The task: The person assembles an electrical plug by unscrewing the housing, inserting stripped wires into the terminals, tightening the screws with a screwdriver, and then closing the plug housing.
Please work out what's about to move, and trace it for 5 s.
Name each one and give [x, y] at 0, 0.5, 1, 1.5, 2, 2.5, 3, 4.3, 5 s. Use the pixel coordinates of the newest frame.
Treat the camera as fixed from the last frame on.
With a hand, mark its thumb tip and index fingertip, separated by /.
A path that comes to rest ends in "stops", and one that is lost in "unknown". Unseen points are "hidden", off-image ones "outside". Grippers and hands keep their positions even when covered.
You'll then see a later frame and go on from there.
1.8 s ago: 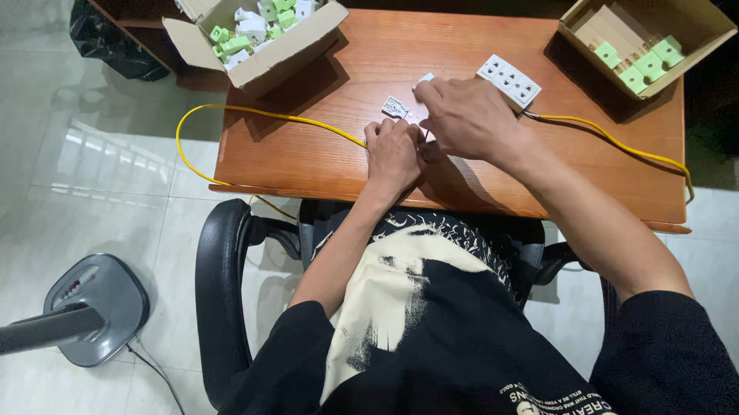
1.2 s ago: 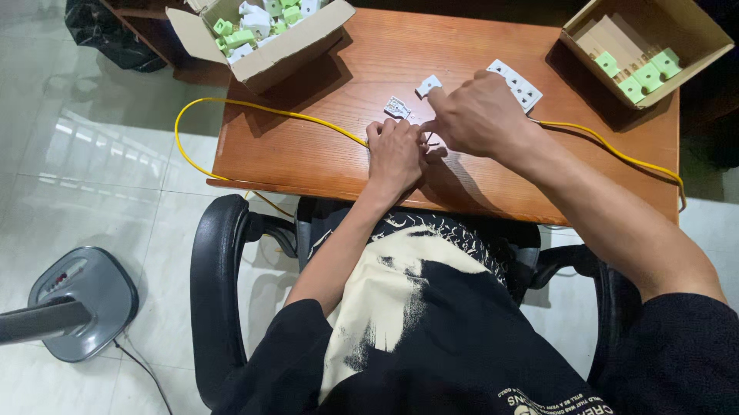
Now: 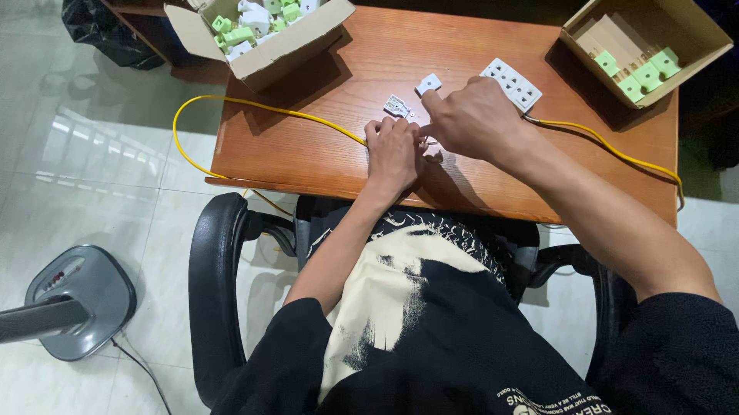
right hand: [424, 127]/[442, 109] [421, 134]/[420, 118] [429, 132]/[431, 119] [434, 134]/[439, 115] [433, 127]/[447, 117] [426, 135]/[451, 117] [439, 134]/[454, 121] [431, 139]/[438, 127] [434, 128]/[453, 124]

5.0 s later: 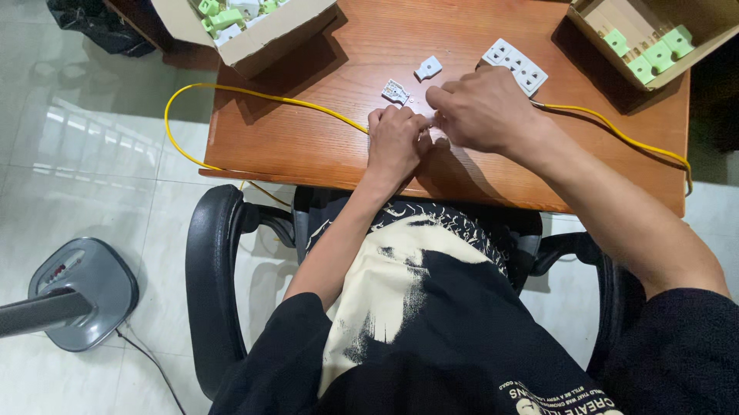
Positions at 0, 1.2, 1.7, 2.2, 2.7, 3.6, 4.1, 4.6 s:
yellow and red screwdriver: [435, 116] [435, 118] [440, 108] [442, 102] [435, 113] [432, 118] [437, 112] hidden
left hand: [425, 133]/[428, 130] [427, 129]/[421, 129] [437, 128]/[419, 127] [417, 130]/[420, 126] [431, 126]/[420, 123] stops
right hand: [434, 115]/[453, 110] [436, 109]/[444, 98] [431, 116]/[444, 91] [436, 110]/[450, 86] [437, 113]/[449, 100] [440, 104]/[440, 100] [431, 117]/[442, 93] [443, 107]/[440, 100]

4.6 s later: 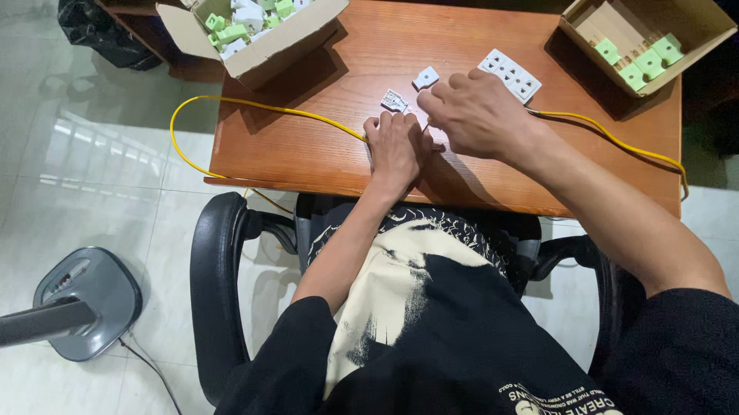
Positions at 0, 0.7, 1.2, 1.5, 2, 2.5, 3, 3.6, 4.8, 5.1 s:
white plug housing base: [394, 101] [394, 101] [394, 101] [394, 101] [394, 101] [388, 112] [391, 110] [398, 131] [401, 137] [406, 137]
yellow cable: [290, 111] [289, 112] [287, 109] [285, 109] [267, 89] [263, 89] [262, 93] [268, 93] [274, 97] [273, 96]
left hand: [427, 131]/[414, 128] [423, 133]/[410, 124] [414, 154]/[407, 135] [413, 149]/[407, 137] [383, 98]/[384, 98] [373, 102]/[368, 100] [382, 118]/[376, 115] [390, 134]/[385, 133] [400, 149]/[401, 123] [400, 144]/[401, 144]
right hand: [440, 115]/[437, 109] [432, 122]/[454, 120] [481, 117]/[496, 115] [469, 120]/[480, 116] [410, 124]/[418, 103] [398, 119]/[400, 116] [405, 111]/[401, 98] [405, 145]/[407, 119] [415, 142]/[412, 141] [420, 142]/[411, 142]

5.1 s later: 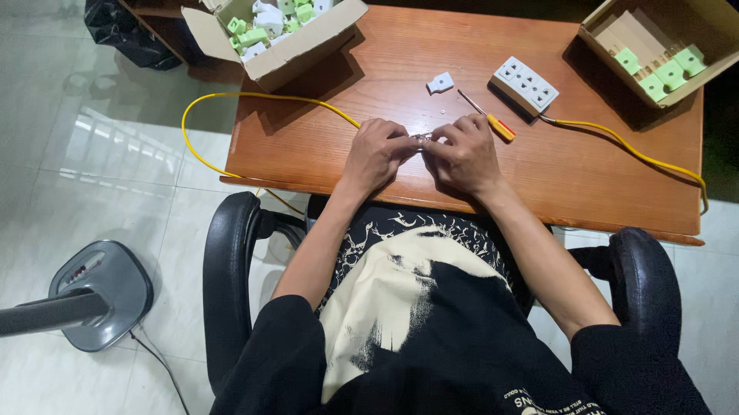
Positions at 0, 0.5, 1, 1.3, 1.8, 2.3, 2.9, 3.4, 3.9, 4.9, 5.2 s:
white plug cover: [440, 83] [440, 83] [440, 83] [440, 83] [440, 83] [440, 83] [440, 83] [440, 83] [440, 83] [414, 129] [416, 138]
left hand: [414, 148]/[415, 148] [415, 150]/[417, 148] [414, 149]/[417, 149] [414, 148]/[417, 149] [416, 149]/[417, 148] [412, 150]/[411, 141] [413, 146]/[411, 145] [403, 148]/[404, 150] [421, 96]/[424, 79] [412, 138]/[412, 123] [415, 149]/[414, 130]
right hand: [435, 147]/[425, 146] [433, 124]/[427, 133] [438, 130]/[426, 141] [437, 135]/[426, 145] [428, 140]/[423, 141] [426, 143]/[426, 140] [429, 144]/[426, 143] [428, 144]/[423, 143] [419, 142]/[420, 139] [425, 147]/[426, 141] [430, 146]/[428, 144]

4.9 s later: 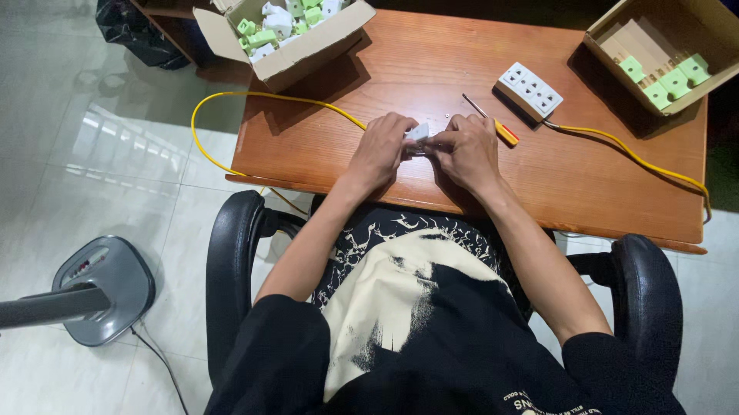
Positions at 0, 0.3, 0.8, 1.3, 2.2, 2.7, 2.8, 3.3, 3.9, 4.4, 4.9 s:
white plug housing base: [417, 149] [418, 150] [420, 149] [423, 150] [434, 151] [439, 144] [437, 146] [433, 152] [411, 124] [417, 125] [420, 125]
white plug cover: [418, 133] [420, 141] [422, 144] [423, 145] [434, 146] [437, 141] [436, 143] [432, 149] [411, 122] [417, 124] [420, 124]
yellow cable: [301, 100] [300, 100] [300, 101] [302, 101] [313, 109] [316, 108] [317, 109] [321, 109] [308, 99] [312, 102] [311, 114]
left hand: [416, 142]/[416, 127] [419, 152]/[418, 133] [414, 156]/[416, 141] [411, 155]/[411, 149] [432, 156]/[434, 142] [435, 149]/[436, 136] [434, 150]/[435, 140] [428, 155]/[437, 143] [419, 128]/[413, 120] [423, 133]/[421, 123] [427, 135]/[418, 125]
right hand: [428, 150]/[429, 145] [434, 149]/[431, 147] [429, 148]/[429, 134] [430, 150]/[429, 139] [437, 152]/[438, 139] [433, 147]/[440, 131] [431, 149]/[438, 133] [426, 158]/[436, 144] [466, 147]/[461, 139] [447, 149]/[451, 141] [446, 141]/[448, 140]

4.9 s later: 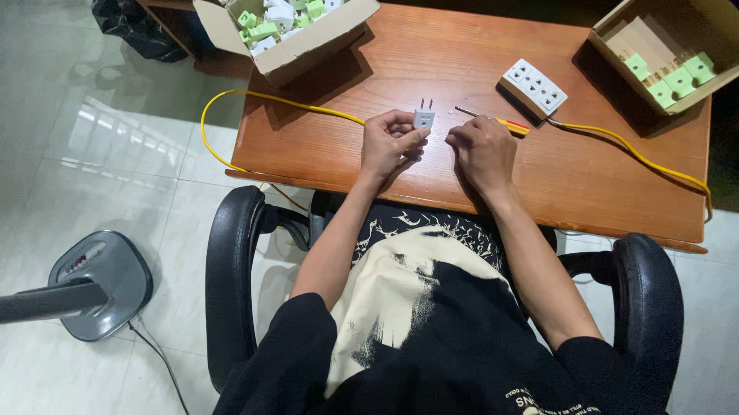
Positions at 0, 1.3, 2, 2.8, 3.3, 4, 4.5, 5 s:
white plug housing base: [424, 121] [424, 119] [427, 120] [431, 125] [434, 125] [473, 132] [471, 128] [463, 127]
white plug cover: [424, 120] [425, 118] [427, 119] [432, 123] [436, 124] [477, 129] [475, 126] [467, 125]
yellow cable: [313, 108] [313, 108] [315, 110] [317, 110] [319, 111] [347, 115] [345, 113] [342, 106]
small metal screw: [448, 138] [446, 129] [427, 126] hidden hidden hidden hidden hidden
left hand: [430, 131]/[422, 121] [434, 133]/[426, 121] [435, 134]/[427, 120] [434, 142]/[428, 124] [433, 145]/[429, 119] [453, 111]/[449, 111] [456, 111]/[452, 111] [453, 120]/[460, 118]
right hand: [449, 138]/[452, 137] [450, 133]/[445, 130] [427, 128]/[427, 123] [423, 136]/[434, 114] [425, 133]/[436, 112] [459, 136]/[471, 122] [462, 133]/[474, 116] [456, 133]/[466, 113]

